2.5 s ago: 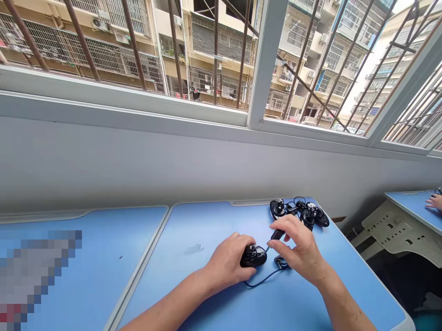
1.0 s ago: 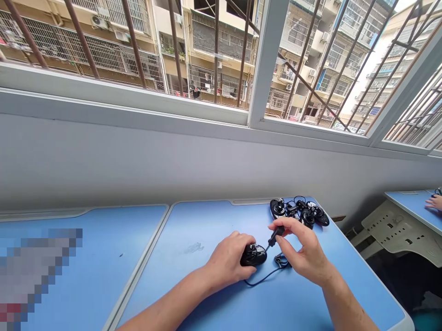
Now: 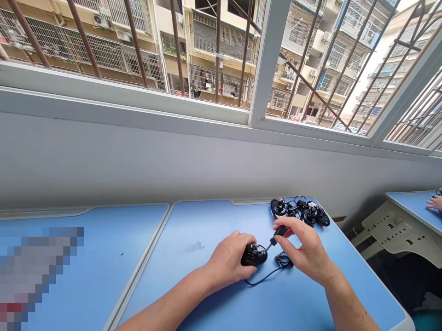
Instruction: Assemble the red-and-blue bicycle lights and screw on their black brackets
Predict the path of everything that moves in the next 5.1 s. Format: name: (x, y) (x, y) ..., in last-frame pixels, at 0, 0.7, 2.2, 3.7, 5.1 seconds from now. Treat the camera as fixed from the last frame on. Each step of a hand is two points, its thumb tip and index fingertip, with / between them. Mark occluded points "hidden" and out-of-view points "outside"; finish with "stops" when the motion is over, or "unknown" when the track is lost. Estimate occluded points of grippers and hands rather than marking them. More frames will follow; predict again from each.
red-and-blue bicycle light with black bracket and cable: (253, 255) (253, 255) (248, 242) (241, 248) (243, 235)
black-handled screwdriver: (276, 237) (281, 236) (311, 256) (307, 264) (307, 264)
left hand: (249, 268)/(255, 253) (249, 269)/(255, 253) (247, 252)/(250, 240) (241, 241)/(249, 243) (249, 247)/(252, 230)
right hand: (279, 237)/(274, 226) (282, 232)/(279, 225) (313, 260)/(313, 261) (261, 250)/(250, 240) (257, 240)/(256, 230)

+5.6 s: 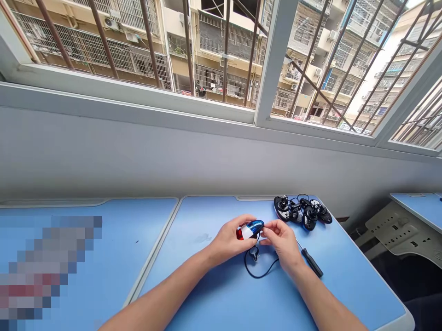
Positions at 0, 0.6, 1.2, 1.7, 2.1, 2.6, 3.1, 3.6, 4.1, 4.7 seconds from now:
red-and-blue bicycle light with black bracket and cable: (250, 230) (251, 230) (249, 229) (253, 232) (250, 244) (245, 240) stops
black-handled screwdriver: (308, 258) (308, 258) (308, 258) (308, 258) (308, 258) (307, 255) (314, 227) (287, 216) (276, 222) (273, 222)
left hand: (252, 241)/(259, 225) (256, 240)/(259, 224) (256, 237)/(257, 224) (258, 242)/(262, 227) (261, 238)/(259, 230) (258, 233)/(257, 230) (257, 235)/(259, 234) (256, 235)/(260, 237) (255, 230)/(260, 237) (254, 231)/(260, 238)
right hand: (261, 227)/(266, 229) (262, 229)/(267, 229) (263, 230)/(264, 230) (264, 228)/(266, 234) (263, 233)/(266, 239) (310, 262)/(311, 257) (319, 228)/(320, 221) (293, 215)/(295, 201) (283, 223)/(282, 210) (279, 223)/(277, 211)

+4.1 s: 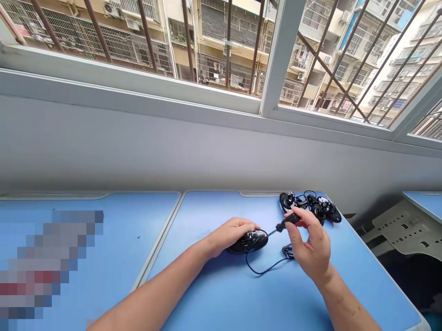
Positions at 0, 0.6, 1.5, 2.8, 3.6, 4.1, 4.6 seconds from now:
red-and-blue bicycle light with black bracket and cable: (249, 242) (248, 241) (248, 242) (248, 243) (248, 244) (250, 245) (247, 229)
black-handled screwdriver: (285, 223) (281, 224) (281, 223) (281, 226) (280, 226) (276, 230) (279, 226)
left hand: (260, 228)/(265, 235) (259, 229)/(265, 236) (258, 231)/(265, 237) (259, 233)/(265, 238) (258, 233)/(263, 240) (258, 231)/(261, 238) (239, 229)/(250, 218)
right hand: (291, 223)/(292, 210) (286, 223)/(286, 210) (286, 223)/(286, 208) (282, 224)/(282, 215) (285, 226)/(282, 209) (276, 228)/(273, 214) (274, 222)/(272, 210)

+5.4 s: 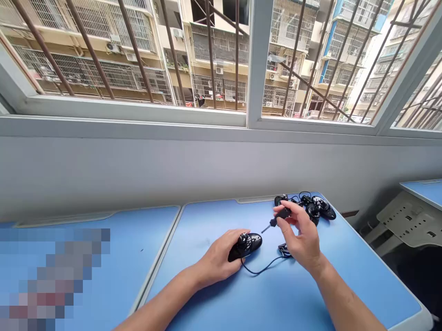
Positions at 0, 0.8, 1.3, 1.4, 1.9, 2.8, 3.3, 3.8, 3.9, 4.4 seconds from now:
black-handled screwdriver: (278, 219) (258, 223) (259, 223) (259, 223) (258, 224) (266, 230) (302, 222) (311, 251) stops
right hand: (282, 220)/(281, 204) (272, 229)/(269, 211) (272, 228)/(269, 211) (272, 228)/(268, 211) (271, 228)/(267, 210) (270, 227)/(266, 215) (306, 213)/(304, 213) (316, 255)/(308, 245) (314, 257)/(306, 247) (284, 245)/(278, 233)

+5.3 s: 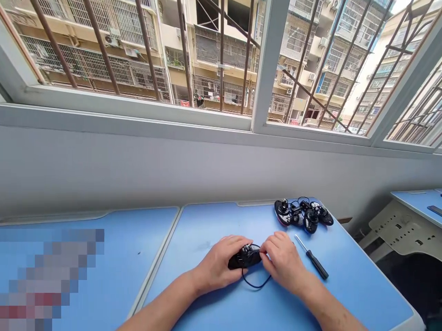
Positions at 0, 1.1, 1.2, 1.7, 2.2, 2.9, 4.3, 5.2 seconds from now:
left hand: (240, 268)/(255, 248) (242, 266)/(255, 246) (243, 267)/(255, 246) (245, 268)/(251, 249) (237, 261)/(248, 233) (233, 258)/(246, 243) (248, 277)/(258, 250) (245, 277)/(255, 259)
right hand: (266, 249)/(263, 256) (280, 242)/(275, 246) (278, 244)/(272, 249) (274, 249)/(270, 252) (267, 257)/(256, 254) (258, 269)/(256, 255) (274, 250)/(267, 247) (311, 257)/(312, 255)

